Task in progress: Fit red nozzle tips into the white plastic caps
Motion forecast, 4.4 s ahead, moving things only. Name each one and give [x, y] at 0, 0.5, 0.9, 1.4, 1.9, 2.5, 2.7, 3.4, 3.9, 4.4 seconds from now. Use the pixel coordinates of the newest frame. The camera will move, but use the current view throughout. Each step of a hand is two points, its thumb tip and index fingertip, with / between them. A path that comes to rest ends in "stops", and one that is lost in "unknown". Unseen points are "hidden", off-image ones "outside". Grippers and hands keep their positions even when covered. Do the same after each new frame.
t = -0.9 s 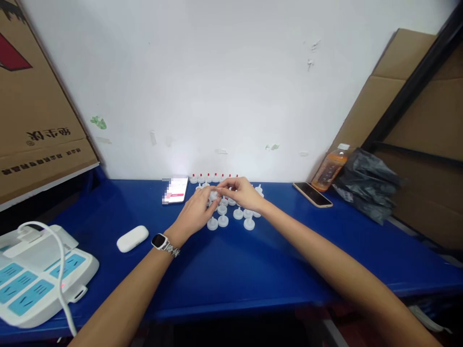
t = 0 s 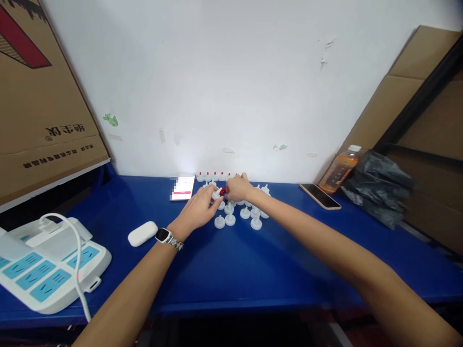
white plastic cap: [216, 195] [222, 199] [226, 200] [231, 204] [232, 204] [234, 203] [238, 186] [250, 179] hidden hidden
left hand: [222, 197]/[220, 194] [229, 203]/[225, 198] [232, 204]/[229, 198] [236, 208]/[235, 205] [236, 210]/[231, 208] [239, 206]/[235, 203] [238, 202]/[234, 186] [242, 213]/[240, 210] [235, 206]/[232, 207] [230, 199]/[227, 193]
right hand: [226, 195]/[230, 195] [236, 192]/[239, 193] [235, 193]/[233, 193] [236, 196]/[234, 197] [235, 198]/[236, 200] [234, 201]/[241, 202] [246, 182]/[249, 185] [252, 176]/[250, 175] [243, 184]/[243, 186] [225, 187]/[226, 192]

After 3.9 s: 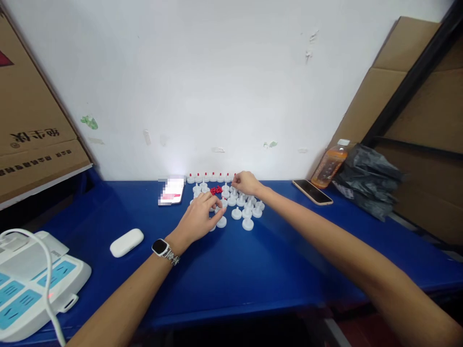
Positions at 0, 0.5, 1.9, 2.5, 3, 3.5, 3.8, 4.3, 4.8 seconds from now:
white plastic cap: hidden [211, 198] [209, 200] [216, 203] [222, 204] [252, 172] [250, 176] stops
left hand: [224, 208]/[221, 209] [219, 201]/[216, 194] [217, 203]/[214, 199] [223, 207]/[221, 203] [227, 209]/[224, 209] [232, 199]/[229, 191] [235, 199]/[233, 196] [230, 200]/[228, 198] [221, 197]/[220, 199]
right hand: [234, 184]/[234, 186] [212, 189]/[214, 194] [224, 194]/[225, 195] [221, 194]/[223, 197] [221, 198]/[225, 202] [253, 170]/[254, 171] [253, 172]/[250, 173] [249, 175]/[247, 174] [235, 191]/[237, 193]

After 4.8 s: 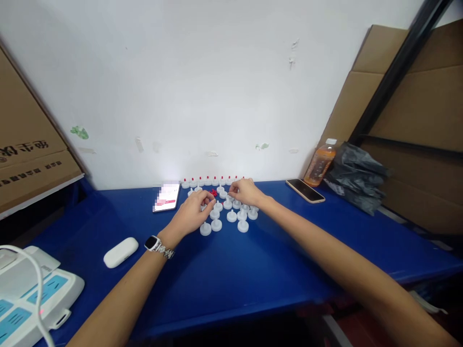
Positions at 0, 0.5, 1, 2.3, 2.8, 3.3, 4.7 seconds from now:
white plastic cap: [229, 201] [204, 197] [197, 206] [208, 207] [213, 212] [210, 213] [189, 190]
left hand: [215, 201]/[214, 203] [211, 197]/[213, 196] [204, 205]/[207, 200] [219, 209]/[214, 205] [222, 215]/[221, 201] [220, 214]/[219, 200] [200, 216]/[194, 224]
right hand: [229, 194]/[231, 196] [209, 189]/[211, 194] [221, 203]/[224, 204] [217, 199]/[219, 199] [213, 202]/[218, 208] [210, 204]/[214, 210] [192, 184]/[191, 185]

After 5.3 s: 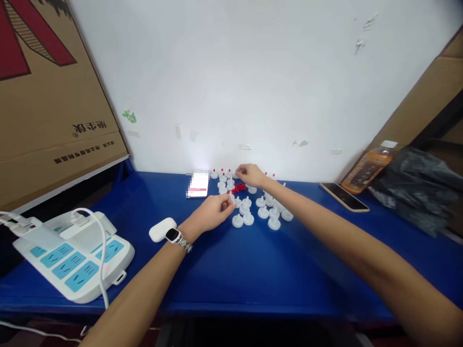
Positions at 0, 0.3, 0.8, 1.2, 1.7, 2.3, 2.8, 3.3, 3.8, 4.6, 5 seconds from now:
white plastic cap: hidden [253, 177] [254, 186] [240, 194] [242, 195] [242, 195] [247, 198] [251, 201] [246, 201] [242, 200] [249, 201]
left hand: [237, 205]/[231, 212] [241, 204]/[234, 212] [249, 192]/[245, 181] [243, 194]/[238, 196] [245, 196]/[239, 200] [245, 198]/[238, 201] [250, 200]/[244, 204] [251, 201]/[247, 203] [246, 201]/[241, 204] [244, 202]/[239, 205] [251, 202]/[246, 205]
right hand: [237, 174]/[236, 176] [249, 181]/[250, 175] [249, 183]/[250, 185] [248, 186]/[247, 188] [245, 188]/[244, 187] [245, 189]/[245, 191] [252, 186]/[252, 193] [255, 191]/[257, 200] [257, 193]/[254, 194] [246, 191]/[246, 192] [253, 190]/[252, 192]

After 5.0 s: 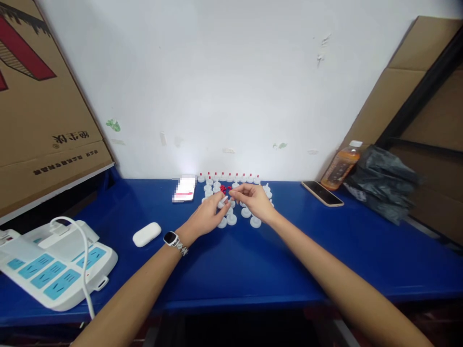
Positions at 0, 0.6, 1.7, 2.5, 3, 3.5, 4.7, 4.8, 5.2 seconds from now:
white plastic cap: [222, 202] [227, 204] [215, 182] stops
red nozzle tip: [229, 192] hidden hidden [216, 177] stops
white plastic cap: hidden hidden hidden [234, 185] [225, 184] [215, 194] stops
left hand: [230, 204]/[226, 207] [233, 208]/[230, 207] [224, 209]/[219, 212] [222, 208]/[219, 212] [222, 200]/[219, 192] [221, 199]/[219, 197] stops
right hand: [230, 192]/[231, 194] [227, 197]/[230, 203] [219, 177]/[217, 179] [228, 176]/[229, 176] [228, 181]/[228, 183] [230, 188]/[229, 191] [229, 203]/[227, 201] [229, 202]/[227, 202] [230, 193]/[230, 193]

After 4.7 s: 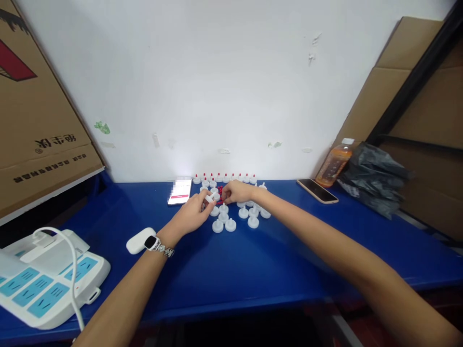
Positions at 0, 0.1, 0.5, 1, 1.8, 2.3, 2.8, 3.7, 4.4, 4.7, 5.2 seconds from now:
white plastic cap: [212, 197] [211, 197] [212, 199] [218, 199] [226, 203] [225, 192] [218, 180] [218, 183] stops
red nozzle tip: hidden hidden [226, 188] [232, 197] [232, 197] hidden hidden hidden [220, 178] stops
white plastic cap: hidden hidden hidden hidden hidden [240, 202] [240, 202] [240, 202] [240, 202] [242, 203] [228, 195]
left hand: [216, 202]/[214, 200] [215, 202]/[214, 199] [218, 204]/[216, 202] [225, 205]/[223, 202] [230, 208]/[229, 207] [227, 206]/[224, 193] [217, 206]/[216, 211] [221, 206]/[217, 213] [223, 207]/[219, 213] [227, 206]/[223, 212] [225, 202]/[223, 196]
right hand: [226, 204]/[225, 203] [227, 203]/[225, 203] [228, 194]/[227, 194] [235, 193]/[234, 193] [231, 195]/[234, 198] [229, 185]/[233, 186] [221, 176]/[218, 177] [214, 179]/[215, 176] [226, 183]/[229, 184] [242, 200]/[241, 201] [231, 191]/[230, 193]

